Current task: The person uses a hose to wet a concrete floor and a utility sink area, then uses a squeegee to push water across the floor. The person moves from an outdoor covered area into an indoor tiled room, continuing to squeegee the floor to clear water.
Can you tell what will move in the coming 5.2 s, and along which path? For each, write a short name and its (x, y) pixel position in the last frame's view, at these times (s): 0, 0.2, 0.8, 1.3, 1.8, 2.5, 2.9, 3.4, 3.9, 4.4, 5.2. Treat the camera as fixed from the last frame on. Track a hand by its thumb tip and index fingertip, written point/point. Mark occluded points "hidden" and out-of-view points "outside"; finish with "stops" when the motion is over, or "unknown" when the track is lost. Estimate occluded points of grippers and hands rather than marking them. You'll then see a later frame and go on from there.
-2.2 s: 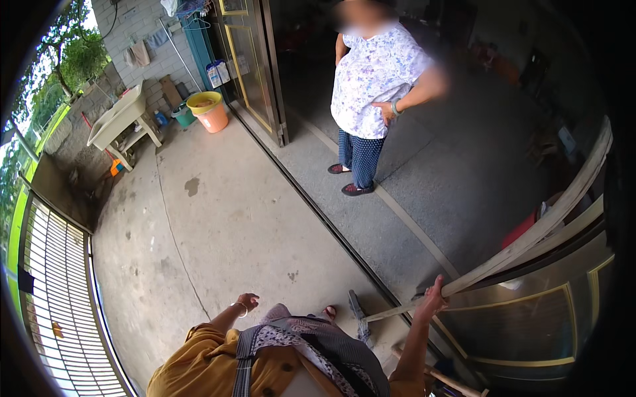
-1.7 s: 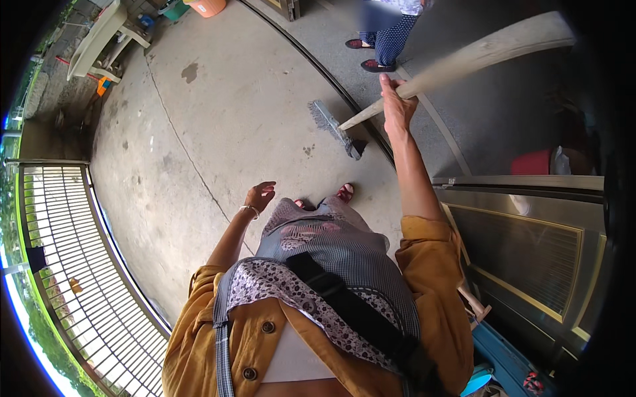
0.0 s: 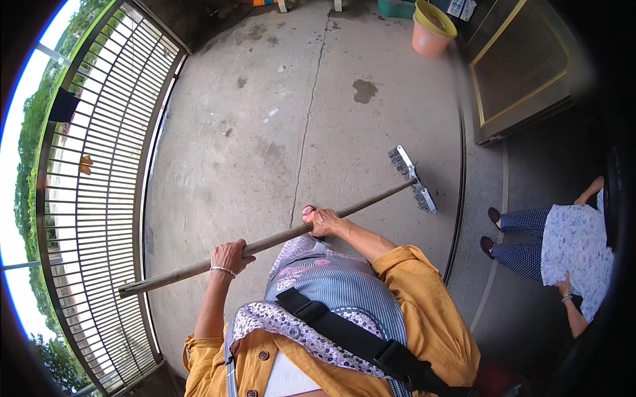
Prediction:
long wooden-handled floor brush: (296, 232) (263, 191) (213, 99) (205, 63) (197, 46) (160, 60) (135, 64) (165, 41) (188, 12) (190, 7) outside
left hand: (252, 260)/(241, 253) (221, 212)/(210, 207) (179, 110)/(172, 108) (176, 77)/(173, 82) (181, 47)/(177, 48) (146, 52)/(141, 55) (122, 59)/(117, 60) (148, 42)/(145, 45) (175, 9)/(172, 9) (185, 6)/(180, 7) (193, 6)/(189, 9)
right hand: (312, 227)/(313, 225) (286, 189)/(289, 188) (234, 101)/(237, 102) (216, 66)/(217, 66) (214, 46)/(212, 47) (171, 68)/(168, 72) (141, 71)/(140, 73) (178, 43)/(176, 46) (201, 16)/(198, 18) (197, 8)/(194, 10) outside

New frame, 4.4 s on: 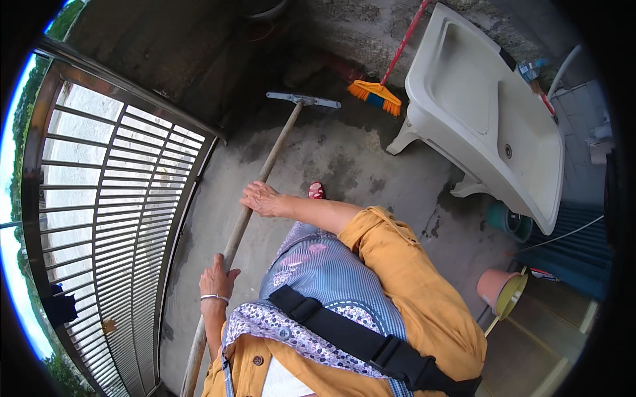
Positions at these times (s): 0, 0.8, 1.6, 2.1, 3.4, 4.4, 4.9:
long wooden-handled floor brush: (241, 226) (275, 131) (295, 133) (302, 128) (292, 132) (294, 134) (291, 141)
white corrugated hose: (561, 69) (561, 69) (561, 69) (561, 69) (561, 69) (561, 61) (551, 53)
left hand: (236, 273)/(221, 262) (243, 179)/(231, 173) (272, 179)/(256, 176) (285, 180)/(267, 174) (265, 180)/(250, 172) (272, 178)/(254, 168) (271, 185)/(255, 180)
right hand: (255, 207)/(246, 205) (527, 58)/(523, 55) unknown

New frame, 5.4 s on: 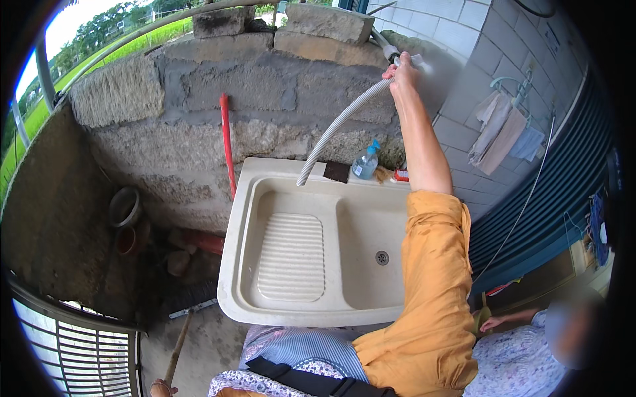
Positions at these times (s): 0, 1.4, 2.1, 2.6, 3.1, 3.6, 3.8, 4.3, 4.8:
long wooden-handled floor brush: (176, 352) (176, 358) (174, 366) (176, 370) (176, 368) (175, 360) stops
white corrugated hose: (338, 121) (331, 116) (331, 116) (331, 116) (331, 116) (331, 116) (331, 116) (332, 118) (322, 118)
right hand: (404, 52)/(396, 62) (441, 82)/(434, 78) (382, 120)/(375, 118) (285, 181)/(284, 190) (313, 167)/(301, 174) (441, 84)/(420, 76) (439, 77)/(421, 67) (435, 74)/(422, 63) (401, 78)/(402, 58)

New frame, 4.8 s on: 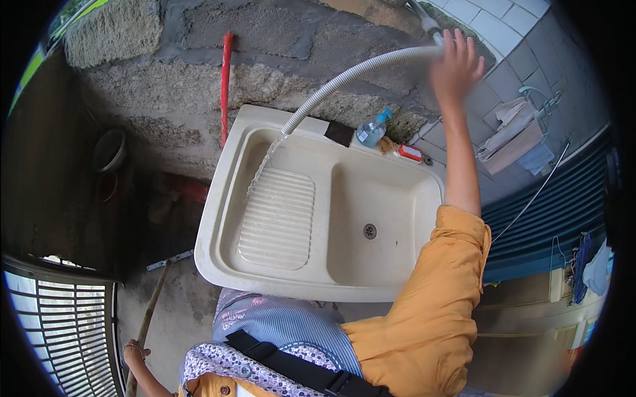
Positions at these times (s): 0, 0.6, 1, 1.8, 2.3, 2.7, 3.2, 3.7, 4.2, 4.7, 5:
long wooden-handled floor brush: (148, 316) (149, 326) (153, 329) (175, 344) (200, 351) (213, 345) (228, 347) (236, 346) (228, 345) (235, 337) (236, 339)
white corrugated hose: (350, 73) (357, 65) (348, 57) (352, 70) (339, 47) (342, 30) stops
left hand: (149, 353)/(138, 348) (157, 353)/(146, 350) (163, 358)/(152, 355) (189, 365)/(186, 371) (217, 372)/(215, 372) (229, 365)/(227, 364) (246, 367)/(245, 366) (252, 366)/(249, 363) (246, 362)/(242, 360) (249, 358)/(245, 356) (250, 356)/(247, 355)
right hand: (444, 56)/(453, 36) (446, 45)/(449, 30) (442, 47)/(447, 30) (336, 91)/(322, 87) (328, 49)/(320, 54) (315, 36)/(307, 36) (313, 41)/(305, 40) (311, 41)/(304, 40) (313, 39)/(306, 37) stops

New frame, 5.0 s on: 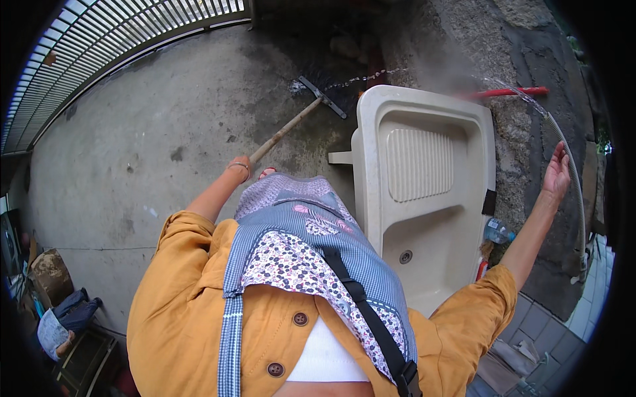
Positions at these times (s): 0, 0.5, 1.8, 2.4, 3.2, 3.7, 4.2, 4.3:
long wooden-handled floor brush: (262, 151) (263, 151) (267, 163) (271, 159) (269, 166) (267, 168) (262, 168) (262, 166)
left hand: (247, 171)/(245, 168) (248, 171)/(246, 168) (249, 180)/(247, 179) (251, 181)/(249, 175) (250, 184)/(249, 180) (248, 191)/(247, 183) (251, 194)/(247, 192) (250, 193)/(247, 190)

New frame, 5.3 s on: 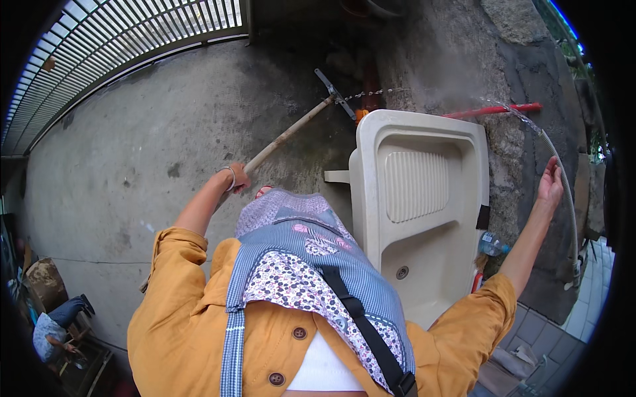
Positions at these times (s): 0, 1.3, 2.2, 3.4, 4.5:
long wooden-handled floor brush: (263, 155) (253, 158) (252, 149) (248, 163) (247, 165)
left hand: (247, 186)/(246, 180) (244, 185)/(239, 184) (241, 179)/(237, 173) (236, 192)/(232, 197) (245, 188)/(236, 196)

